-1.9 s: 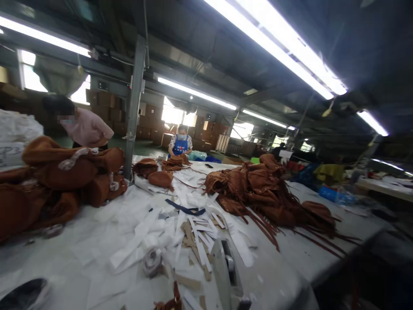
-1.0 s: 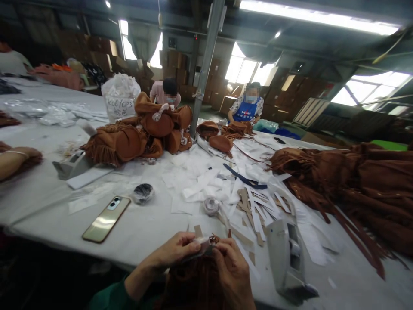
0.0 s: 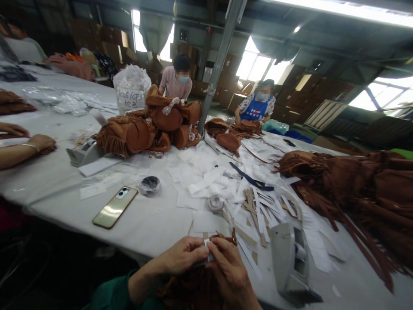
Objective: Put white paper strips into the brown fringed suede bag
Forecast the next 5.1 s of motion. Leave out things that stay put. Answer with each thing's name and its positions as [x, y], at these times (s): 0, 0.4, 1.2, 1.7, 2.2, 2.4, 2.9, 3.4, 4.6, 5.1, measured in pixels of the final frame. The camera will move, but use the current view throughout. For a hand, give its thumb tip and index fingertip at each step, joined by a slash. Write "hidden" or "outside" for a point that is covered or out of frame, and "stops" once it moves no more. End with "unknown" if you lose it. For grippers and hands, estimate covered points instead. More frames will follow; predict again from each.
brown fringed suede bag: [194, 286] [194, 293] [192, 296] [195, 286] [200, 285] [198, 284] [195, 279] [195, 280] [229, 268] [226, 271]
small white paper strip: [208, 248] [207, 255] [203, 262] [201, 250] [204, 253] [202, 246] [202, 249] [202, 248] [203, 244] [199, 243]
left hand: [212, 250]/[214, 260] [211, 258]/[214, 264] [207, 250]/[203, 259] [206, 252]/[210, 252] [205, 258]/[210, 259] [203, 254]/[206, 260] [208, 252]/[204, 256] [204, 252]/[201, 249] [206, 249]/[204, 246] [202, 248]/[199, 244]
right hand: [215, 260]/[209, 244] [213, 263]/[207, 253] [207, 265]/[204, 261] [214, 255]/[208, 236] [209, 243]/[209, 245] [209, 242]/[207, 248] [212, 252]/[204, 248] [214, 252]/[203, 246] [328, 288]/[315, 292] [335, 304]/[329, 302]

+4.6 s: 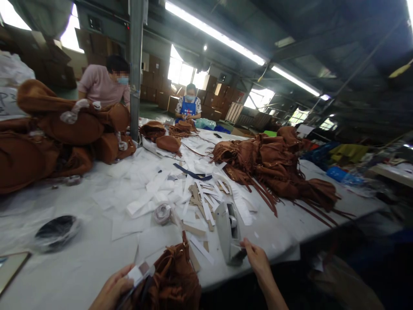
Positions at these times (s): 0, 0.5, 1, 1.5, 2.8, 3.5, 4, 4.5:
brown fringed suede bag: [171, 280] [169, 284] [171, 287] [158, 302] [162, 302] [154, 305] [149, 305] [150, 299]
small white paper strip: [137, 274] [136, 275] [142, 272] [134, 270] [140, 286] [137, 282] [128, 281] [105, 268]
piece of clear tape: hidden [242, 247] [244, 253] [206, 264] [158, 275] hidden hidden hidden
left hand: [140, 278]/[142, 273] [137, 280]/[137, 274] [142, 272]/[140, 269] [147, 268]/[149, 265] [149, 293]/[153, 285] [148, 273]/[151, 281] [139, 261]/[148, 273] [114, 244]/[129, 269]
right hand: [245, 238]/[241, 245] [249, 247]/[248, 247] [244, 255]/[241, 259] [201, 276]/[201, 280] [153, 277]/[162, 297] [153, 280]/[153, 282] [149, 278]/[144, 271] [179, 254]/[180, 248]

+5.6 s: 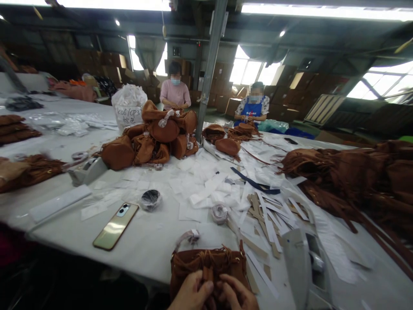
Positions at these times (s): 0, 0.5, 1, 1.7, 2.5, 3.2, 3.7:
brown fringed suede bag: [208, 274] [210, 274] [206, 273] [209, 280] [213, 289] [216, 293] [216, 295]
wide white paper sheet: [208, 234] [208, 234] [209, 234] [223, 305] [208, 278] [211, 287] [205, 296]
left hand: [216, 277]/[214, 285] [206, 257]/[199, 276] [207, 234]/[205, 227] [213, 297]/[221, 287] [217, 269]/[216, 272] [216, 277]/[216, 286] [211, 279]/[211, 295]

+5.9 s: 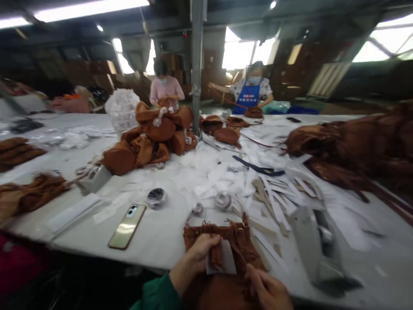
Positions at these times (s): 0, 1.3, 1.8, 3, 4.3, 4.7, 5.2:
brown fringed suede bag: [219, 269] [224, 299] [220, 307] [223, 298] [219, 299] [216, 297] [214, 292]
wide white paper sheet: [220, 257] [213, 276] [221, 282] [221, 281] [218, 276] [217, 277] [214, 276]
left hand: [223, 235]/[223, 244] [221, 258]/[224, 262] [227, 273]/[225, 273] [220, 270]/[225, 262] [217, 262]/[219, 268] [216, 263]/[220, 266] [214, 262]/[212, 269]

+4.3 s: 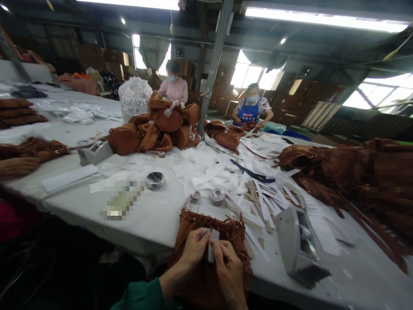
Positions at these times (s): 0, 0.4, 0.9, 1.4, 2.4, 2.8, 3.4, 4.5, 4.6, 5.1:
wide white paper sheet: [211, 243] [211, 243] [208, 242] [205, 242] [202, 238] [200, 237] [205, 247] [201, 245] [201, 245] [205, 248]
left hand: [211, 232]/[211, 238] [212, 231]/[213, 236] [208, 231]/[206, 237] [207, 239]/[210, 230] [202, 235]/[201, 241] [202, 238]/[206, 239] [201, 254]/[211, 254] [205, 241]/[202, 248] [204, 242]/[202, 248] [208, 243]/[205, 251]
right hand: [214, 244]/[209, 242] [217, 238]/[219, 237] [210, 233]/[213, 244] [207, 232]/[209, 241] [205, 229]/[206, 239] [204, 231]/[204, 240] [210, 231]/[212, 246] [209, 234]/[209, 248] [211, 234]/[209, 249] [327, 262]/[318, 262]

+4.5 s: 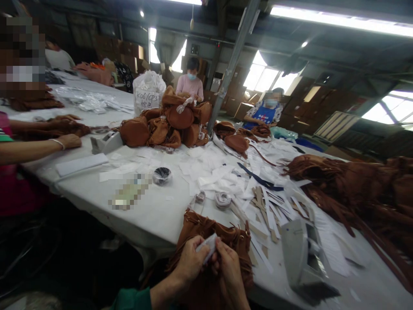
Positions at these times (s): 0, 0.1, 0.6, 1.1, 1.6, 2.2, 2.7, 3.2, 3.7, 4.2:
brown fringed suede bag: [212, 258] [212, 259] [217, 263] [218, 261] [218, 261] [216, 269] [214, 266] [212, 258] [210, 258] [211, 261]
piece of clear tape: hidden hidden hidden [324, 278] [342, 296] [332, 301] [266, 284] [214, 245] hidden hidden
left hand: [211, 244]/[207, 250] [211, 245]/[207, 251] [214, 247]/[210, 254] [215, 248]/[210, 254] [215, 249]/[210, 255] [215, 249]/[211, 254] [211, 248]/[212, 252] [210, 248]/[211, 251] [209, 249]/[210, 242] [210, 244]/[208, 242]
right hand: [217, 238]/[214, 251] [219, 238]/[214, 253] [343, 286]/[330, 284] [331, 272]/[329, 280] [356, 303]/[351, 303] [338, 306]/[331, 309] [259, 285]/[256, 288] [215, 244]/[214, 255] [210, 239]/[214, 256] [215, 244]/[212, 249]

